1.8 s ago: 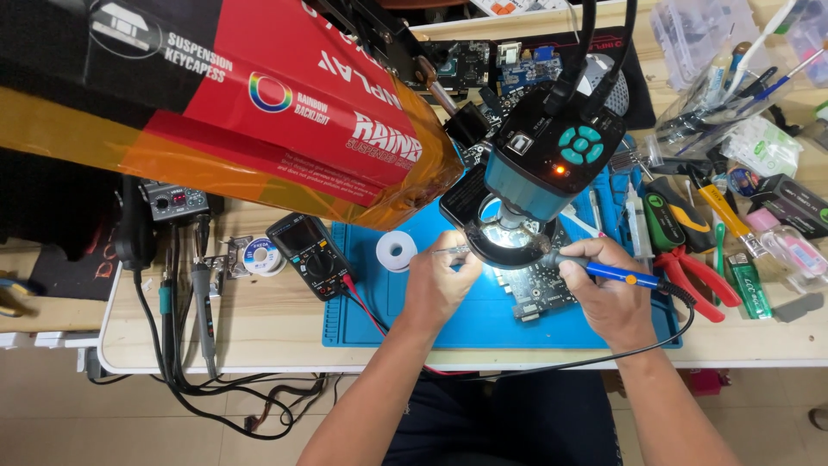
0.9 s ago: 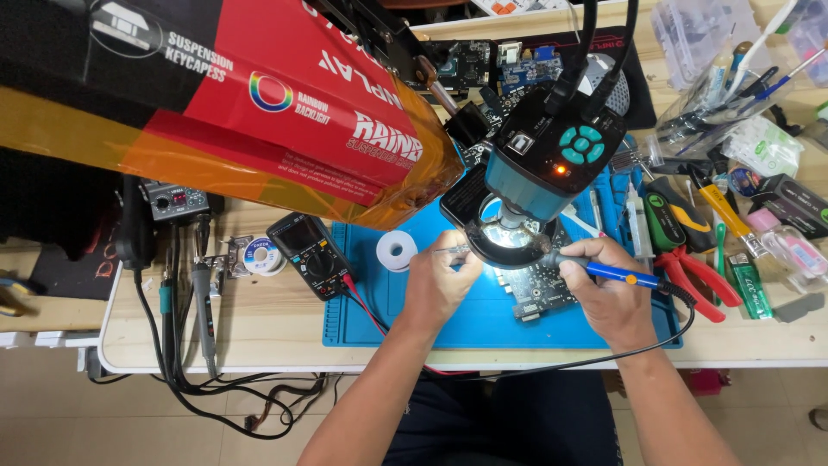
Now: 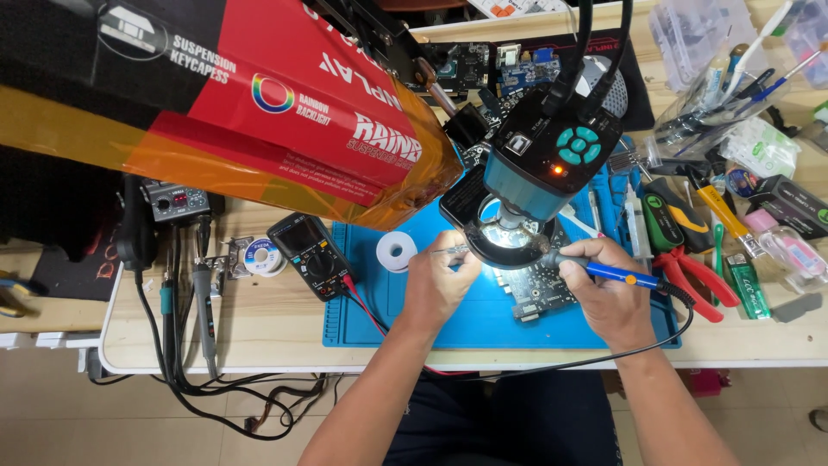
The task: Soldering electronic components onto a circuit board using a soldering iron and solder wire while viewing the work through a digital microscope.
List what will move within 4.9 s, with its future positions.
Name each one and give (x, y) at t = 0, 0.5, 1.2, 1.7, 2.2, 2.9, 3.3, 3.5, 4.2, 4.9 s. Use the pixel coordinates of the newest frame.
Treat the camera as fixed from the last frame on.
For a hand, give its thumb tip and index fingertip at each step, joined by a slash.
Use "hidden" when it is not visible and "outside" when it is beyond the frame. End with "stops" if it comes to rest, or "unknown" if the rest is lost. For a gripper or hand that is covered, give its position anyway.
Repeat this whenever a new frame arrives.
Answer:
blue-handled soldering iron: (594, 268) (603, 268) (615, 272) (617, 277) (625, 276) (726, 348) (606, 421) (602, 411) (603, 377) (612, 354)
silver metal tweezers: (454, 250) (449, 246) (429, 267) (440, 281) (441, 287) stops
plain white wire spool: (396, 251) (396, 251) (396, 251) (396, 251) hidden hidden (514, 425) (518, 424) (498, 366) (451, 310)
left hand: (465, 256)/(463, 257) (461, 249)/(466, 243) (445, 300)/(432, 286) (457, 303)/(430, 295) (411, 254)/(410, 231) (487, 422)/(480, 436) (546, 422)/(546, 427) (554, 423)/(548, 426) (527, 356)/(528, 363) (479, 297)/(477, 307)
right hand: (564, 256)/(564, 251) (573, 256)/(571, 252) (582, 258)/(582, 251) (589, 266)/(589, 254) (595, 260)/(593, 254) (714, 339)/(736, 311) (567, 436)/(561, 421) (564, 429)/(570, 417) (561, 383)/(577, 372) (593, 365)/(599, 338)

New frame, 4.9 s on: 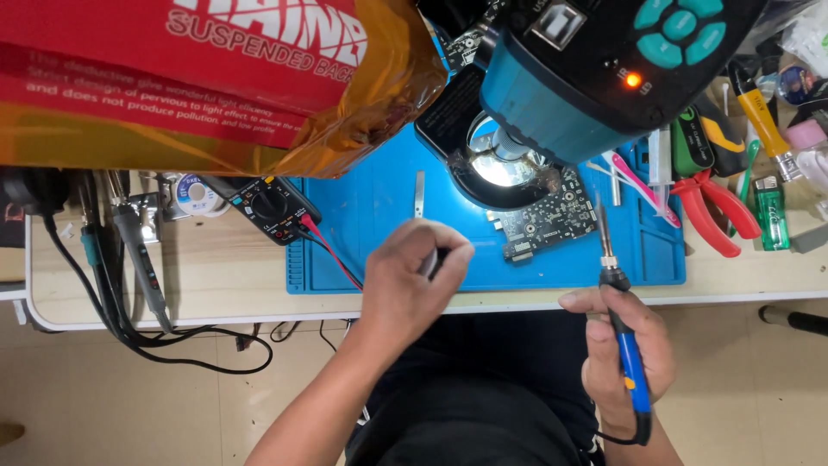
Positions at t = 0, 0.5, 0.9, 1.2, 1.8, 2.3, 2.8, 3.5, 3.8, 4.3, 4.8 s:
blue-handled soldering iron: (620, 311) (643, 266) (628, 232) (628, 235) (640, 240) (651, 241) (654, 244) (662, 244) (688, 246) (668, 250) (678, 257)
plain white wire spool: (431, 263) (458, 213) hidden hidden hidden hidden (363, 182) stops
left hand: (466, 247)/(463, 258) (466, 198)/(445, 218) (393, 152)/(396, 173) (385, 146)/(379, 162) (432, 141)/(413, 150) (413, 142)/(415, 147) (426, 135)/(431, 144) (424, 159)/(419, 163) (448, 229)/(435, 243) (295, 289)/(294, 275) (204, 220)/(176, 181)
right hand: (596, 323)/(605, 291) (637, 278)/(631, 245) (605, 235)/(618, 205) (607, 235)/(618, 205) (620, 236)/(631, 208) (633, 237)/(641, 210) (635, 238)/(645, 211) (643, 251)/(660, 214) (676, 258)/(697, 219) (635, 256)/(667, 226) (646, 260)/(677, 235)

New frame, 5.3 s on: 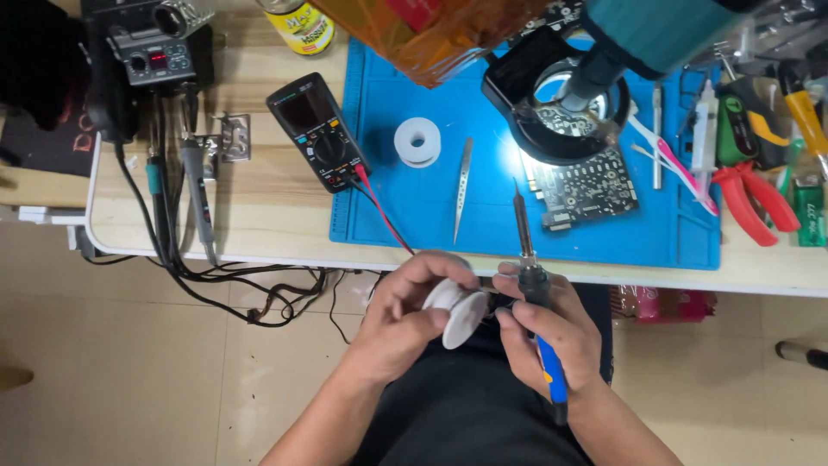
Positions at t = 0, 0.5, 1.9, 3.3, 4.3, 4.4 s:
blue-handled soldering iron: (542, 317) (607, 331) (667, 191) (644, 188) (656, 189) (655, 189)
solder spool with blue label: (458, 312) (522, 317) hidden hidden hidden hidden
left hand: (453, 314)/(467, 281) (569, 330)/(557, 310) (513, 151)/(498, 157) (496, 153)/(489, 163) (503, 163)/(489, 160) (502, 151)/(497, 153)
right hand: (499, 314)/(518, 307) (561, 320)/(581, 322) (640, 179)/(641, 168) (619, 181)/(607, 172) (628, 180)/(628, 160) (624, 176)/(626, 161)

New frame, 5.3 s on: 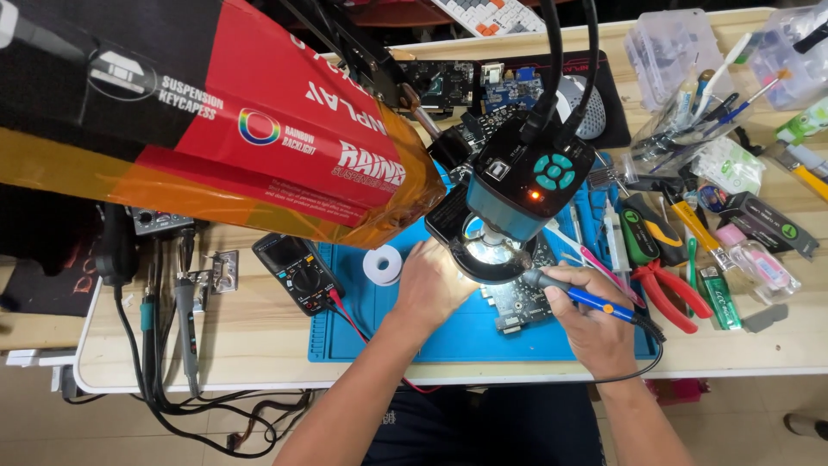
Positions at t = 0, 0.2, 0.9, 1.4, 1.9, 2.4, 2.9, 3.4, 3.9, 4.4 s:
left hand: (475, 268)/(464, 255) (475, 268)/(464, 255) (472, 270)/(462, 256) (474, 268)/(463, 255) (477, 267)/(465, 254) (477, 266)/(465, 254) (474, 267)/(466, 255) (484, 269)/(456, 273) stops

